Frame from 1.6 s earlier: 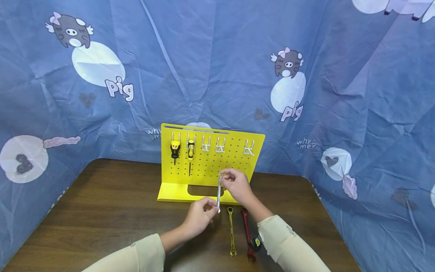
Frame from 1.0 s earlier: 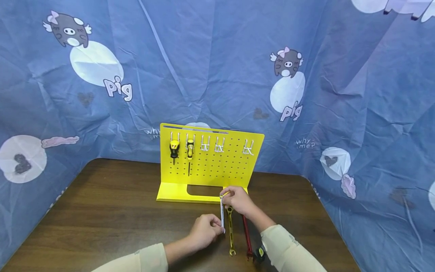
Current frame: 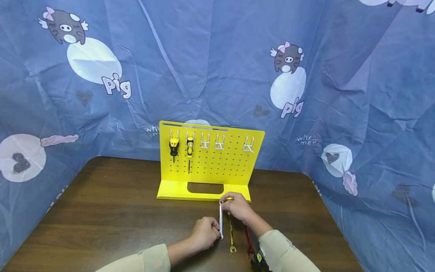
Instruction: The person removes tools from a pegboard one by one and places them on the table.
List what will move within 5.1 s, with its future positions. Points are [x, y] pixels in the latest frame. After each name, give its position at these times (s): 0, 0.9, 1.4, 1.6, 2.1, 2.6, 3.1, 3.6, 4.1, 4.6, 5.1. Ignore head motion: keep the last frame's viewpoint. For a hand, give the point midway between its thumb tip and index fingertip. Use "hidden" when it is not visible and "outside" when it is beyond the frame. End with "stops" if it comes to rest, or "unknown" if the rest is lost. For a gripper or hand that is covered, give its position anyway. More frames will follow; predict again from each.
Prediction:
left hand: [217, 228] [217, 229] [217, 229] [217, 229] [219, 225] [213, 208] [196, 190] [189, 179] [189, 171] [191, 172] [191, 174]
right hand: [219, 201] [221, 203] [220, 204] [220, 204] [218, 193] [214, 181] [213, 170] [204, 161] [194, 151] [193, 147] [188, 142]

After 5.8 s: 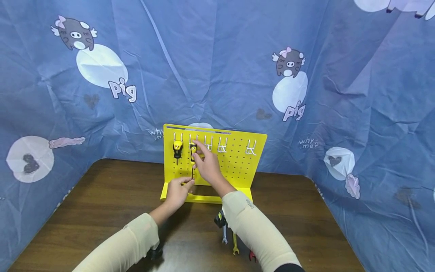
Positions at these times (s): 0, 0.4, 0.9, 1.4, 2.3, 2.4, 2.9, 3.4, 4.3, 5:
long yellow and black screwdriver: [193, 159] [193, 162] [194, 163] [198, 165] [209, 187] [210, 189] [216, 198] [216, 210] [215, 221] [216, 224]
left hand: [194, 178] [195, 180] [195, 181] [200, 185] [209, 208] [210, 210] [215, 219] [215, 223] [214, 233] [214, 234]
right hand: [192, 146] [192, 146] [193, 147] [197, 149] [207, 167] [208, 169] [214, 177] [215, 187] [213, 199] [215, 202]

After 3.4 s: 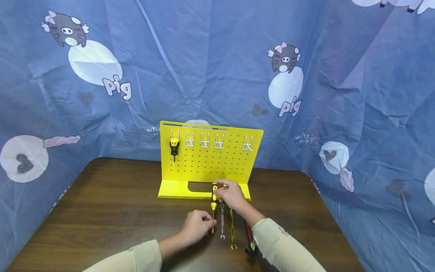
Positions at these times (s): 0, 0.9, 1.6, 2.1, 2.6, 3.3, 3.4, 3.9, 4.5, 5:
long yellow and black screwdriver: [213, 206] [213, 217] [214, 220] stops
left hand: [213, 219] [212, 228] [212, 230] [212, 231] [212, 227] [195, 194] [192, 189] [179, 172] [176, 160] [175, 158]
right hand: [212, 184] [211, 195] [213, 198] [213, 197] [211, 197] [197, 175] [195, 171] [186, 159] [175, 146] [175, 142]

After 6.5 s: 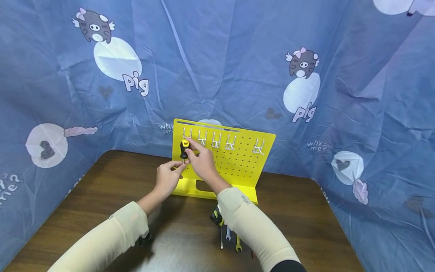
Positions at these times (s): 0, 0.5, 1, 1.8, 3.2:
stubby yellow and black screwdriver: [184, 150] [184, 151] [191, 159] [202, 181] [210, 211]
left hand: [185, 163] [185, 165] [191, 173] [201, 193] [207, 219]
right hand: [186, 143] [187, 143] [192, 152] [203, 173] [210, 200]

